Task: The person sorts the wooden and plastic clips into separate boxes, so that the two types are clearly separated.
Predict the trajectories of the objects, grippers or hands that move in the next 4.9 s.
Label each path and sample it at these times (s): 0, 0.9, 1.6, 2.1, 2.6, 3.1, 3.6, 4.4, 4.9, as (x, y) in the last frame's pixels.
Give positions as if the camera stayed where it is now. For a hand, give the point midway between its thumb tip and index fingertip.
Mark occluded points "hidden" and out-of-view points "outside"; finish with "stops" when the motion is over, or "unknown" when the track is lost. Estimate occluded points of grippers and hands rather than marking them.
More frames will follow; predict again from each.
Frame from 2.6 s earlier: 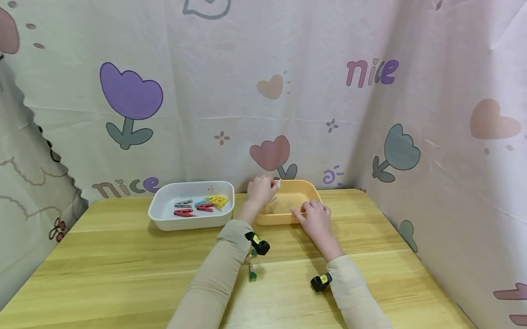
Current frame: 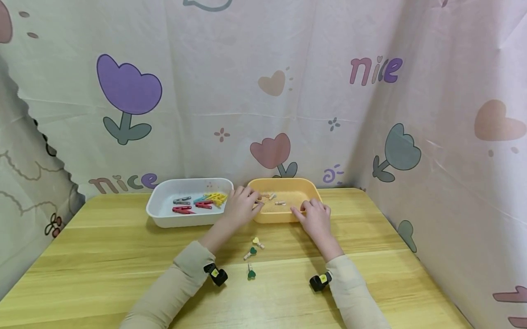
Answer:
wooden clip with yellow heart: (258, 242) (258, 242) (258, 242) (260, 242) (259, 242) (261, 241) (260, 235) (261, 227) (264, 214)
left hand: (255, 203) (250, 233) (250, 243) (252, 243) (253, 245) (252, 243) (252, 241) (255, 234) (258, 221)

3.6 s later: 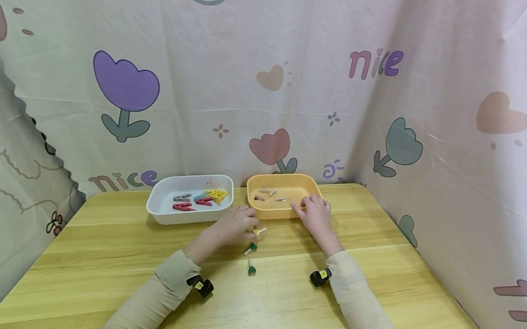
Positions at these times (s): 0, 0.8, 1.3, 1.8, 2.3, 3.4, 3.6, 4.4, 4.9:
wooden clip with yellow heart: (259, 231) (261, 223) (264, 210) (269, 198) (277, 190) (281, 176) (281, 174) (280, 178) (281, 180)
left hand: (252, 237) (255, 230) (258, 217) (262, 204) (269, 193) (275, 179) (274, 177) (275, 180) (276, 181)

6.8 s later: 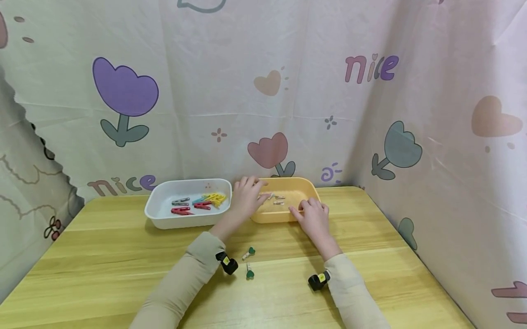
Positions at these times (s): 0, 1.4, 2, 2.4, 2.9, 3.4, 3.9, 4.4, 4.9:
wooden clip with green heart: (249, 253) (249, 253) (249, 253) (249, 252) (249, 253) (250, 254) (249, 250) (250, 240) (253, 227)
left hand: (264, 191) (248, 230) (242, 252) (238, 259) (238, 261) (237, 259) (236, 254) (237, 245) (241, 233)

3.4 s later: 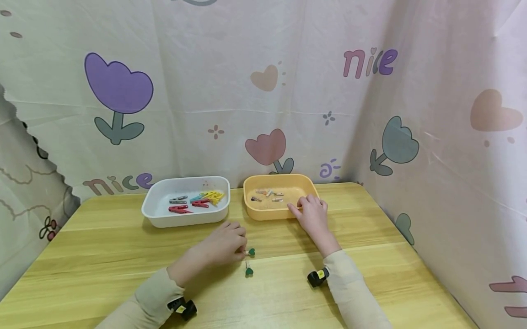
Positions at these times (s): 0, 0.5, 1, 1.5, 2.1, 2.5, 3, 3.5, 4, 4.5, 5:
wooden clip with green heart: (249, 252) (248, 248) (249, 238) (252, 225) (258, 213) (262, 204) (268, 195) (272, 187) (276, 183) (279, 182) (282, 184)
left hand: (236, 257) (234, 252) (235, 243) (239, 231) (245, 218) (249, 209) (255, 199) (261, 192) (266, 188) (270, 188) (274, 189)

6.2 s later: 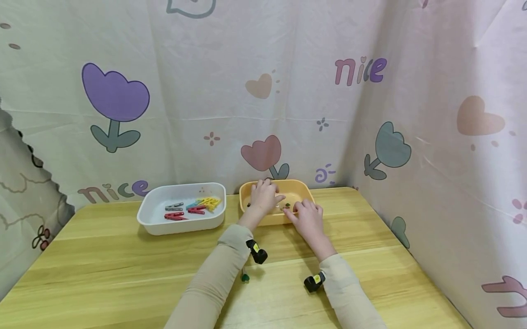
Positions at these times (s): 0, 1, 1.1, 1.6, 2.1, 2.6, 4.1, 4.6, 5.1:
left hand: (277, 196) (268, 196) (266, 197) (258, 204) (251, 213) (247, 224) (237, 265) (238, 273) (237, 273)

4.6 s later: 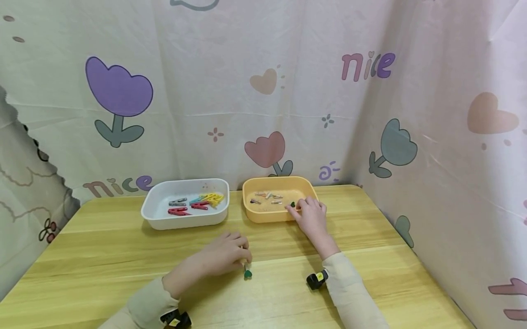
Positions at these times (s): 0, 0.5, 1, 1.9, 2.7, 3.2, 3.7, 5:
wooden clip with green heart: (247, 271) (248, 270) (250, 262) (252, 246) (259, 222) (263, 207) (264, 197) (266, 196)
left hand: (241, 270) (240, 270) (239, 263) (240, 248) (248, 224) (251, 209) (252, 201) (255, 201)

